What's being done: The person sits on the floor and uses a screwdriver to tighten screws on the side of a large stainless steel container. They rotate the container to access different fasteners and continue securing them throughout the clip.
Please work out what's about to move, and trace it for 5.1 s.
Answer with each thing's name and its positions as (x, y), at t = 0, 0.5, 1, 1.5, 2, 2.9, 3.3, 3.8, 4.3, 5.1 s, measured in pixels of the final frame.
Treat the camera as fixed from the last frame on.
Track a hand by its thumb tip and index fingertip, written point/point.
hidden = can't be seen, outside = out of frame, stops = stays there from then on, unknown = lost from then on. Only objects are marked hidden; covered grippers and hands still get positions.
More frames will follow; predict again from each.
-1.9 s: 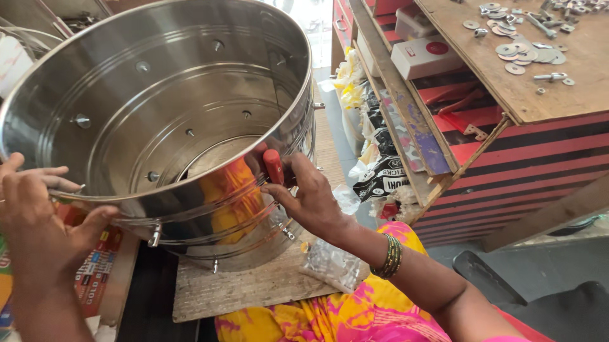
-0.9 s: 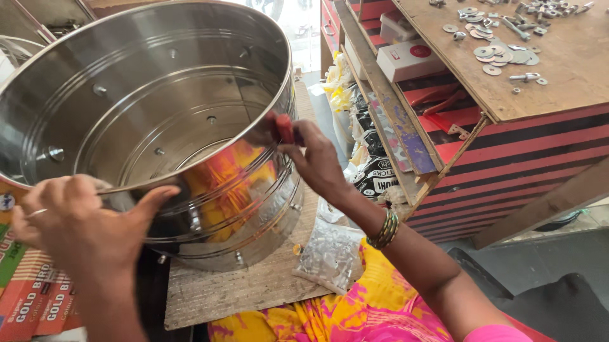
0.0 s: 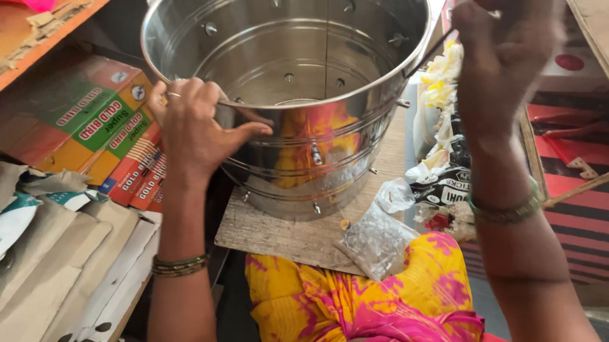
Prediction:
red-handled screwdriver: (457, 27) (393, 78) (347, 100) (372, 158) (311, 186) (357, 157) (315, 185) (257, 186) (327, 160) (369, 149)
left hand: (275, 133)/(217, 108) (298, 133)/(239, 111) (299, 133)/(240, 112) (287, 131)/(239, 96) (300, 208)/(294, 193) (331, 219)/(328, 203) (312, 209)/(315, 205) (249, 191)/(243, 176) (224, 128)/(207, 91) (235, 148)/(189, 105)
right hand: (461, 24)/outside (381, 87)/(454, 3) (344, 103)/(369, 50) (389, 154)/(389, 151) (308, 202)/(304, 204) (384, 154)/(389, 147) (324, 208)/(323, 203) (270, 199)/(248, 178) (260, 181)/(245, 154) (396, 146)/(397, 129)

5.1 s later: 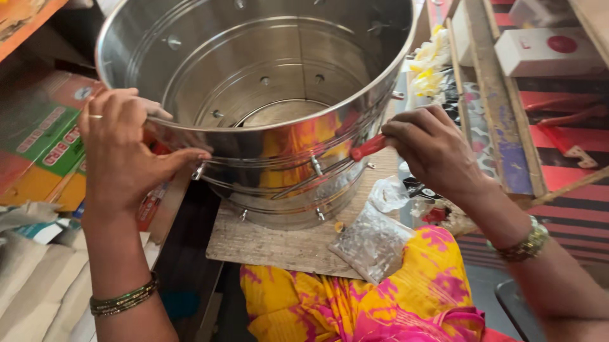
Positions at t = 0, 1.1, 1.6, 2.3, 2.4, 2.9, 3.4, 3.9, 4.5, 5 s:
large stainless steel drum: (266, 95) (260, 95) (269, 97) (264, 98) (265, 98) (261, 104) (262, 104) (263, 102) (259, 103) (254, 83)
red-handled screwdriver: (357, 154) (342, 181) (377, 183) (368, 184) (366, 187) (393, 205) (494, 152) (457, 114) (376, 129) (357, 141)
left hand: (212, 161)/(158, 118) (251, 162)/(182, 132) (302, 154)/(237, 132) (217, 163)/(161, 122) (218, 163)/(161, 121) (233, 163)/(169, 129) (287, 148)/(221, 128) (290, 145)/(224, 124) (288, 148)/(226, 129) (282, 159)/(221, 147)
right hand: (386, 149)/(386, 131) (344, 190)/(330, 198) (370, 194)/(368, 188) (358, 194)/(359, 195) (356, 195)/(355, 196) (386, 210)/(383, 210) (508, 170)/(513, 149) (497, 105)/(486, 96) (423, 133)/(373, 109) (307, 128)/(333, 123)

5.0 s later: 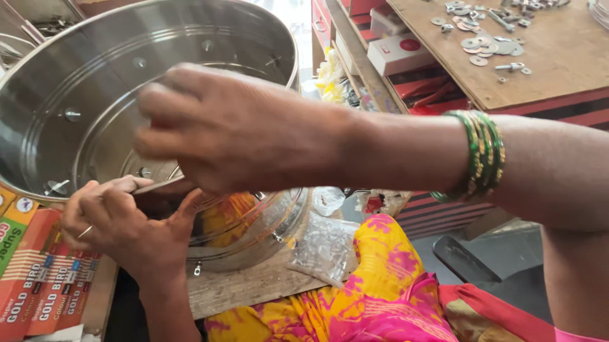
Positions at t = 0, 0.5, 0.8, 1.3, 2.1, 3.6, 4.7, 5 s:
large stainless steel drum: (162, 133) (157, 132) (170, 145) (181, 145) (179, 144) (185, 138) stops
red-handled screwdriver: (257, 156) (243, 171) (215, 146) (240, 124) (214, 158) (365, 191) (363, 195) (363, 184)
left hand: (204, 194)/(140, 201) (208, 188)/(139, 193) (205, 188)/(138, 188) (202, 185)/(137, 182) (204, 188)/(136, 182) (258, 208)/(260, 207) (252, 202)/(264, 200) (252, 204)/(265, 198)
right hand: (208, 156)/(229, 146) (213, 130)/(225, 121) (189, 138)/(203, 125) (234, 119)/(230, 105) (173, 139)/(202, 115) (375, 169)/(375, 185) (379, 171)/(375, 184) (383, 156)/(378, 172)

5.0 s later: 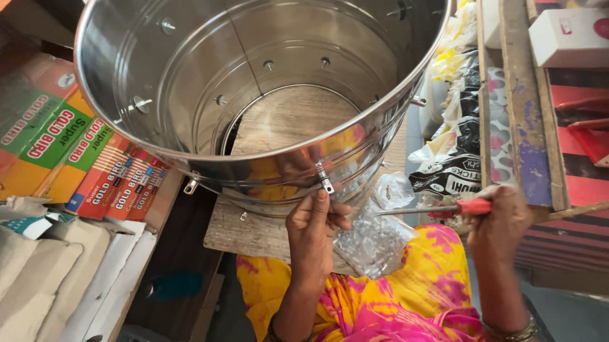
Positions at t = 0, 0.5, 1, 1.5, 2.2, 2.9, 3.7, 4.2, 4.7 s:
red-handled screwdriver: (461, 207) (495, 143) (492, 158) (453, 160) (347, 187) (419, 137) (420, 167) (357, 213) (233, 239)
left hand: (323, 194)/(338, 189) (331, 193)/(347, 186) (334, 189)/(347, 186) (336, 189)/(350, 186) (334, 190)/(347, 187) (330, 190)/(342, 187) (334, 198)/(345, 193) (370, 229)/(363, 215) (250, 239)/(255, 237)
right hand: (507, 186)/(488, 201) (592, 115)/(576, 125) (566, 136)/(567, 137) (460, 144)/(477, 136) (354, 194)/(379, 170) (471, 68)/(514, 93) (446, 142)/(436, 159) (359, 208)/(357, 223) (353, 192)/(353, 198)

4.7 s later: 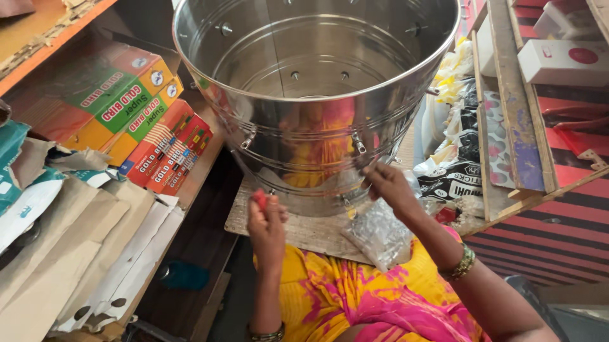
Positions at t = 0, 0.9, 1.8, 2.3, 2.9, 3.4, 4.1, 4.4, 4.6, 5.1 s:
red-handled screwdriver: (261, 199) (418, 179) (405, 102) (452, 84) (359, 197) (297, 198) (262, 240) (275, 254) (282, 257) (286, 258)
left hand: (276, 200)/(279, 201) (402, 261)/(385, 214) (355, 243)/(349, 214) (349, 242)/(344, 215) (351, 232)/(349, 217) (281, 217)/(279, 205) (245, 264)/(240, 250) (255, 276)/(254, 263) (265, 276)/(264, 265) (268, 277)/(267, 267)
right hand: (363, 172)/(362, 179) (423, 188)/(419, 179) (450, 108)/(405, 85) (471, 85)/(449, 79) (363, 206)/(358, 199) (304, 213)/(308, 211) (353, 145)/(360, 162) (364, 139)/(357, 157) (368, 136)/(359, 153) (364, 143)/(353, 163)

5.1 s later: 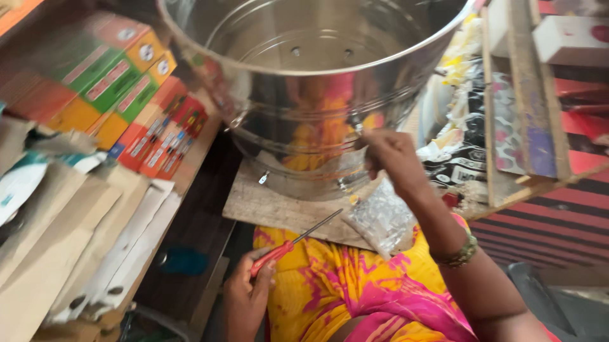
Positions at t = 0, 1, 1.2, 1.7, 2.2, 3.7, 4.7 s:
large stainless steel drum: (314, 66) (314, 66) (314, 66) (314, 66) (328, 59) (298, 58) (296, 43)
red-handled screwdriver: (287, 246) (297, 244) (300, 254) (356, 236) (397, 221) (584, 81) (515, 50)
left hand: (269, 264)/(267, 254) (282, 252)/(274, 241) (308, 257)/(295, 243) (227, 123)/(181, 69) (252, 112)/(194, 57) (299, 108)/(248, 82) (297, 111)/(249, 90)
right hand: (371, 129)/(358, 150) (341, 187)/(336, 200) (322, 265)/(317, 246) (356, 255)/(355, 243) (389, 237)/(385, 233) (587, 92)/(603, 79) (522, 58)/outside

